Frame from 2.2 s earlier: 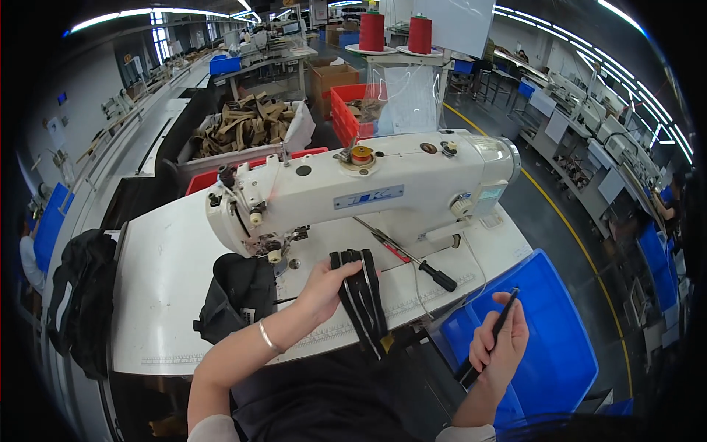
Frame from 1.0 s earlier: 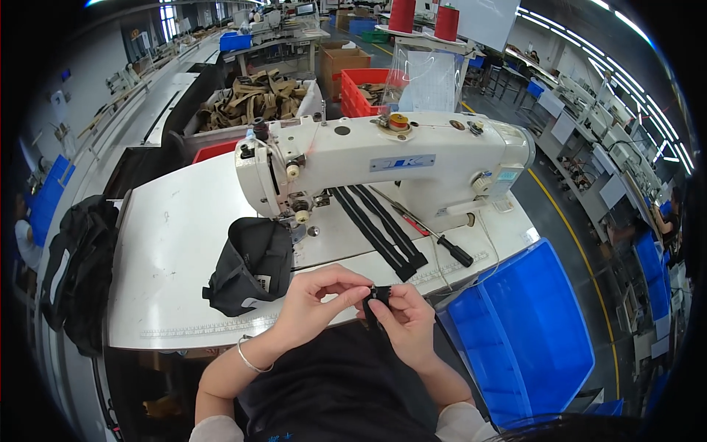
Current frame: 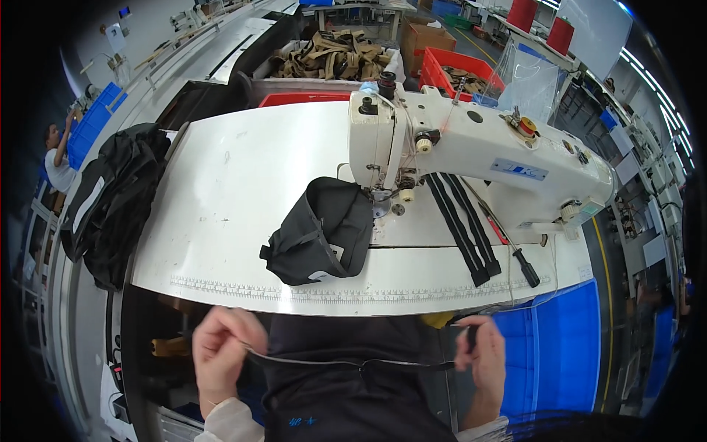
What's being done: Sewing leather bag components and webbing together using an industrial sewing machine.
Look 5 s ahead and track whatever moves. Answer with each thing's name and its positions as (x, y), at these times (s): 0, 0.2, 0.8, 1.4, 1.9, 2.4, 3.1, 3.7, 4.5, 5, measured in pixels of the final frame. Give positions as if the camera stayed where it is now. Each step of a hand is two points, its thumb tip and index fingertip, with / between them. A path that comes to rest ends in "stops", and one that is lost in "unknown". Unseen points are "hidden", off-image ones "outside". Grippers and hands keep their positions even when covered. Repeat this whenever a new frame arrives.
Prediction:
single black zipper strip: (362, 364) (380, 350) (369, 276) (368, 268) (393, 282) (392, 281) (373, 274) (405, 270) (372, 274) (368, 284)
black fabric pouch: (320, 232) (320, 232) (301, 206) (283, 213) (282, 218) (279, 221) (282, 213) (286, 212) (279, 213) (277, 213)
left hand: (243, 342)/(244, 345) (366, 347)/(368, 343) (328, 248)/(333, 222) (349, 241)/(353, 230) (347, 249)/(358, 234) (344, 254)/(358, 236) (338, 230)/(347, 221) (340, 247)/(359, 223) (336, 249)/(352, 232) (335, 253)/(352, 233)
right hand: (478, 326)/(466, 324) (375, 359)/(375, 324) (385, 257)/(377, 236) (375, 242)/(370, 239) (396, 259)/(392, 257) (394, 258)/(392, 258) (392, 249)/(374, 230) (391, 253)/(377, 235) (377, 268)/(359, 252) (386, 268)/(365, 248)

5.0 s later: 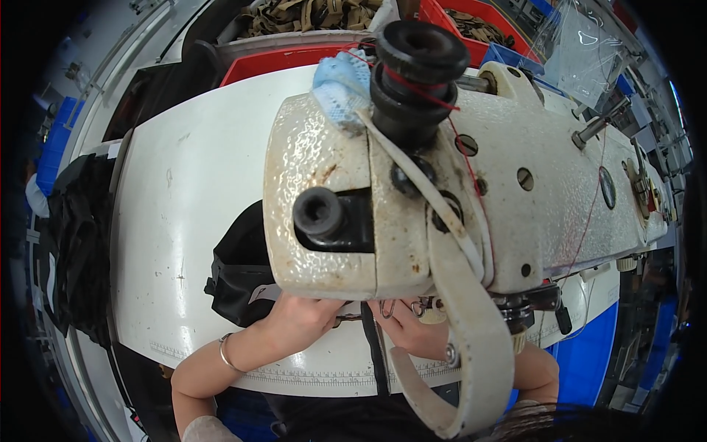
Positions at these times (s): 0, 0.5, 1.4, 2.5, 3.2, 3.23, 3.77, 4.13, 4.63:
black fabric pouch: (243, 271) (244, 271) (244, 272) (254, 273) (246, 256) (244, 258) (253, 254) stops
left hand: (329, 313)/(350, 290) (330, 313)/(354, 288) (334, 312)/(357, 288) (343, 312)/(358, 290) (336, 298)/(357, 276) (335, 298)/(355, 276) (347, 294)/(368, 272) (342, 292)/(358, 270) (340, 288)/(353, 268)
right hand: (397, 316)/(369, 299) (398, 317)/(373, 301) (397, 319)/(373, 296) (397, 317)/(371, 299) (386, 296)/(362, 279) (384, 298)/(363, 281) (387, 302)/(387, 291) (405, 299)/(391, 276) (393, 290)/(383, 272)

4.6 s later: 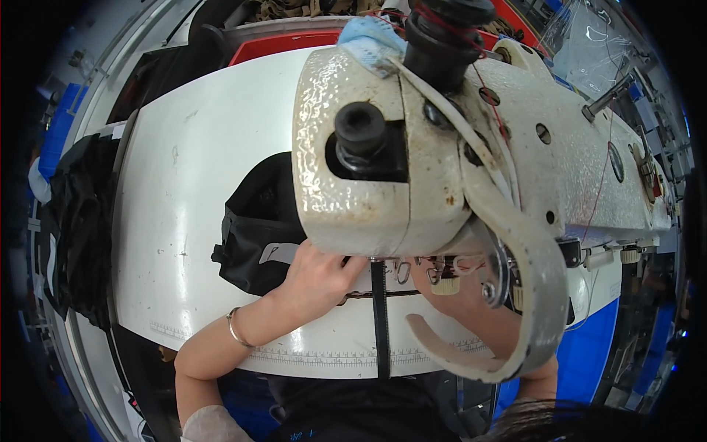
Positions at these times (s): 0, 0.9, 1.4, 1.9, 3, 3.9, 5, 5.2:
single black zipper strip: (380, 320) (384, 318) (384, 320) (382, 322) (378, 331) stops
black fabric pouch: (262, 228) (276, 223) (270, 226) (254, 231) (263, 250) (271, 283) (271, 284) (272, 275)
left hand: (349, 265)/(364, 244) (356, 264)/(371, 244) (354, 266)/(373, 244) (348, 273)/(360, 258) (341, 281)/(352, 264) (353, 305)/(368, 284) (355, 312)/(371, 289) (358, 305)/(374, 281)
right hand: (402, 270)/(392, 251) (424, 273)/(410, 257) (410, 279)/(398, 255) (410, 288)/(390, 266) (390, 298)/(389, 288) (398, 324)/(388, 303) (402, 325)/(394, 301) (409, 321)/(407, 304)

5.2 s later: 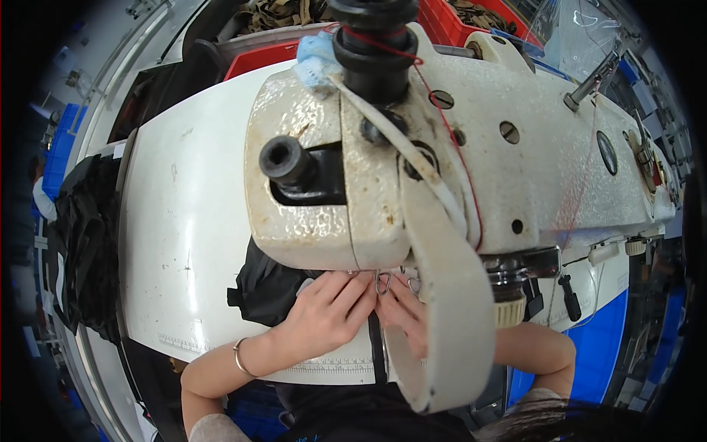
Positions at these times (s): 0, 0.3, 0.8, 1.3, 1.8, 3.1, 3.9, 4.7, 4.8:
single black zipper strip: (377, 343) (376, 336) (373, 326) stops
black fabric pouch: (268, 287) (264, 276) (265, 258) (264, 247) (270, 227) (289, 238) (279, 232) (297, 264) (297, 261)
cream sewing machine dial: (635, 246) (635, 246) (635, 246) (635, 246) (620, 221) (633, 238) stops
left hand: (354, 312)/(368, 288) (357, 297)/(367, 277) (349, 280)/(361, 259) (347, 271)/(360, 252) (349, 277)/(344, 274) (340, 327)/(327, 305) (316, 318)/(315, 292) (345, 347)/(377, 328) (346, 346)/(377, 327)
right hand: (406, 326)/(403, 309) (401, 311)/(402, 302) (392, 294)/(382, 277) (484, 288)/(491, 284) (605, 223)/(615, 219) (601, 240)/(625, 226) (596, 245)/(626, 227) (596, 284)/(607, 278) (597, 277)/(609, 270)

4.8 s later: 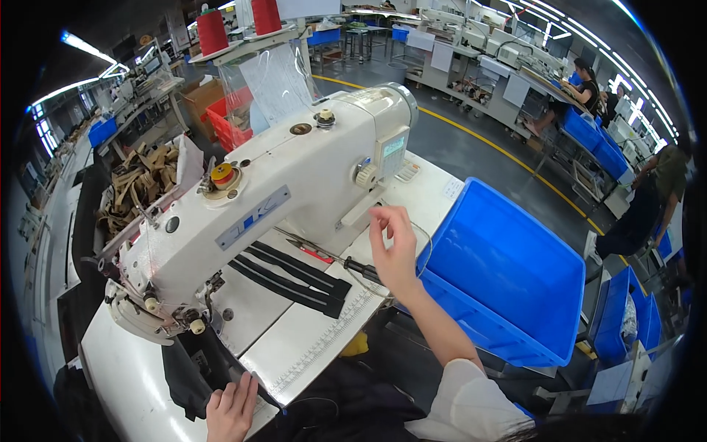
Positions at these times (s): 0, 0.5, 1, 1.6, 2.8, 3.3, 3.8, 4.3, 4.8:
single black zipper strip: (249, 378) (250, 380) (251, 371) (254, 371) (244, 372) (251, 373) (243, 356) (250, 366) (250, 367)
black fabric pouch: (197, 370) (204, 375) (203, 368) (202, 367) (202, 367) (202, 367) (202, 367) (165, 360) (186, 360)
left hand: (251, 404)/(252, 379) (253, 406)/(259, 386) (277, 420)/(280, 399) (292, 423)/(292, 412) (286, 428)/(287, 424) (291, 429)/(295, 425) (266, 409)/(244, 388) (158, 370)/(146, 371) (180, 376)/(174, 382)
right hand: (374, 226)/(375, 212) (372, 180)/(377, 170) (374, 265)/(374, 248) (244, 319)/(239, 323) (302, 403)/(258, 398) (249, 329)/(222, 324) (303, 407)/(281, 398) (304, 407)/(284, 400) (306, 413)/(286, 405)

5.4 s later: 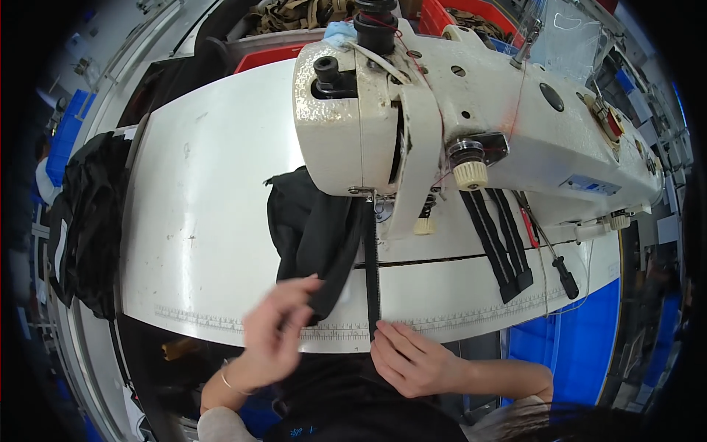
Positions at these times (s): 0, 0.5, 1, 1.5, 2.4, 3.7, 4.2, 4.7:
single black zipper strip: (371, 276) (373, 286) (373, 289) (372, 295) (375, 302) (378, 273) (375, 278) (373, 277)
black fabric pouch: (313, 241) (314, 260) (311, 257) (312, 259) (317, 265) (321, 268) (300, 244) hidden
left hand: (300, 298)/(299, 287) (342, 349)/(350, 338) (324, 345)/(348, 327) (347, 340)/(356, 329) (352, 342)/(364, 331) (355, 328)/(370, 303) (354, 262)/(371, 241) (339, 256)/(353, 236)
right hand: (390, 360)/(385, 345) (390, 368)/(383, 348) (389, 366)/(382, 350) (388, 368)/(383, 350) (389, 369)/(385, 353) (397, 348)/(390, 328) (394, 281)/(384, 263) (393, 279)/(384, 269)

